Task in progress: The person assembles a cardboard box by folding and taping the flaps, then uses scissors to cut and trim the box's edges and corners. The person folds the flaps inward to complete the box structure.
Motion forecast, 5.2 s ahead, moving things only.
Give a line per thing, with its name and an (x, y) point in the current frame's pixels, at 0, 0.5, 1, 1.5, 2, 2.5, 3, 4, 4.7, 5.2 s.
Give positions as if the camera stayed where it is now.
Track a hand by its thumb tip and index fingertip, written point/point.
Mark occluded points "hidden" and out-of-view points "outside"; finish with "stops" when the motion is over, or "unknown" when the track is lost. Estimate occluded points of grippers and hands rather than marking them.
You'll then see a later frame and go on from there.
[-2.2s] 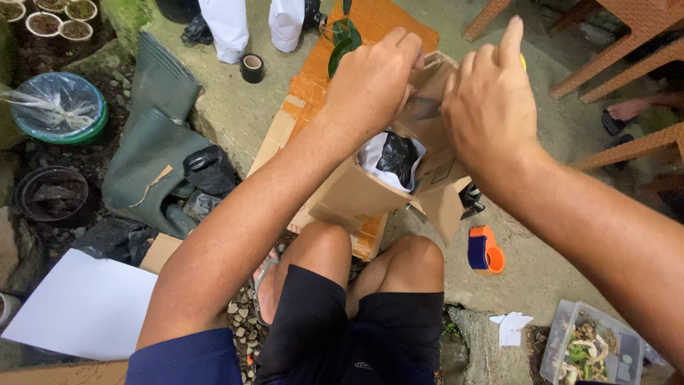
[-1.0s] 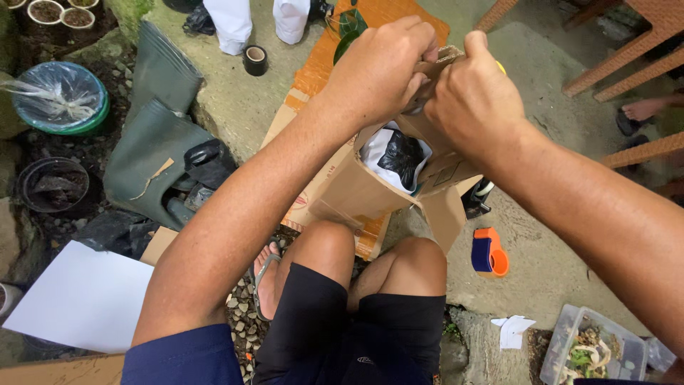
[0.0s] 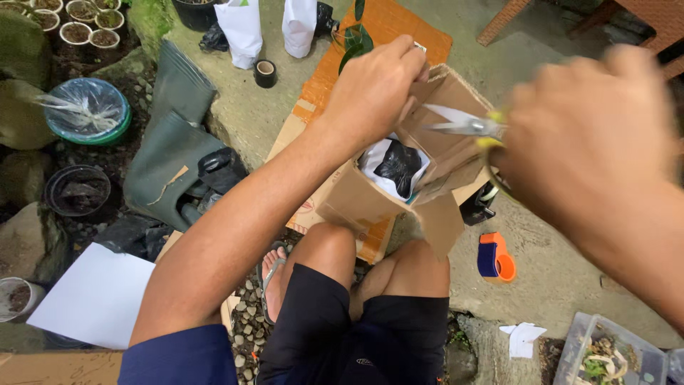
tall brown cardboard box: (408, 158) (413, 160) (407, 155) (408, 153) (406, 155) (406, 141) (405, 151) (396, 153) stops
yellow-handled scissors: (481, 128) (462, 235) (432, 232) stops
left hand: (412, 94)/(416, 75) (374, 141)/(400, 119) (349, 170)/(359, 135) (364, 206)/(368, 172) (371, 209)/(375, 172) (345, 164)/(347, 110) (352, 158)/(352, 120) (347, 177)/(334, 140) (358, 179)/(336, 144) (353, 179)/(336, 144)
right hand: (514, 149)/(545, 135) (453, 228)/(470, 242) (455, 205)/(467, 194) (422, 189)/(419, 191) (419, 189)/(431, 174) (383, 180)/(380, 146) (369, 187)/(364, 148) (424, 191)/(436, 165) (404, 149)/(419, 163) (397, 142)/(416, 150)

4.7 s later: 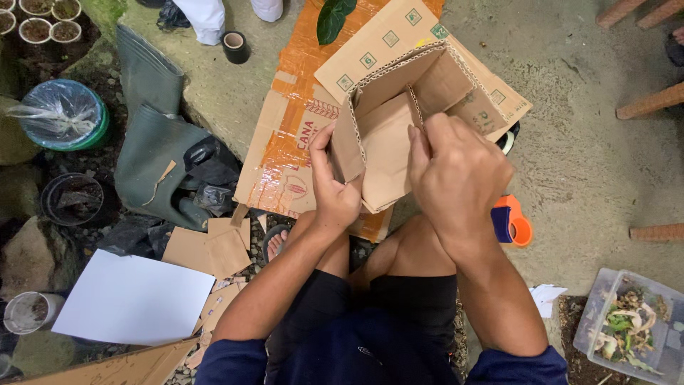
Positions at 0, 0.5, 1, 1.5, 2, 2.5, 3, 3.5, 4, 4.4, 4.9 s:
tall brown cardboard box: (408, 128) (408, 125) (404, 123) (413, 126) (406, 121) (422, 113) (413, 115) (427, 110) (418, 108) (415, 117) (412, 115)
left hand: (366, 163)/(336, 125) (360, 162)/(336, 125) (364, 164)/(337, 124) (357, 154)/(335, 126) (351, 150)/(335, 124) (351, 162)/(328, 118) (363, 189)/(362, 177) (403, 208)/(394, 174) (426, 187)/(420, 136) (426, 205)/(419, 141) (410, 181)/(410, 141)
right hand: (414, 129)/(433, 146) (406, 118)/(431, 125) (411, 117)/(421, 125) (407, 156)/(400, 127) (397, 166)/(393, 131) (384, 181)/(376, 143) (380, 187)/(380, 162) (453, 140)/(470, 138) (443, 147)/(463, 148) (442, 155)/(455, 149) (431, 144)/(444, 143)

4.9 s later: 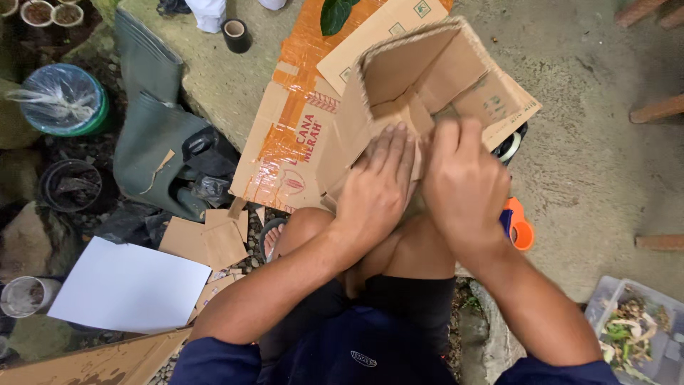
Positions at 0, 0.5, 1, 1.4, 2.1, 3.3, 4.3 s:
left hand: (406, 177)/(408, 135) (404, 182)/(399, 159) (397, 191)/(399, 160) (396, 200)/(403, 160) (394, 181)/(416, 134) (411, 184)/(410, 131) (418, 173)/(412, 137)
right hand: (430, 139)/(443, 140) (418, 124)/(426, 116) (409, 142)/(408, 131) (410, 183)/(415, 146) (440, 160)/(448, 147) (431, 162)/(447, 148) (428, 164)/(452, 130)

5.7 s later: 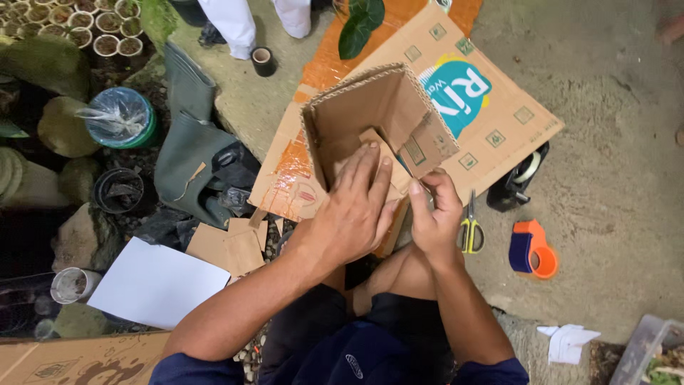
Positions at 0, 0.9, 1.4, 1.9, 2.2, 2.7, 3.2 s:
tall brown cardboard box: (374, 139) (373, 150) (378, 154) (384, 153) stops
left hand: (394, 202)/(385, 157) (371, 226)/(380, 170) (372, 229)/(380, 174) (380, 232)/(382, 174) (384, 231)/(384, 174) (382, 231)/(381, 176) (386, 230)/(386, 173)
right hand: (413, 182)/(417, 178) (390, 214)/(403, 213) (451, 153)/(452, 139) (413, 114)/(417, 106) (410, 138)/(416, 108) (403, 203)/(386, 170) (392, 205)/(397, 147)

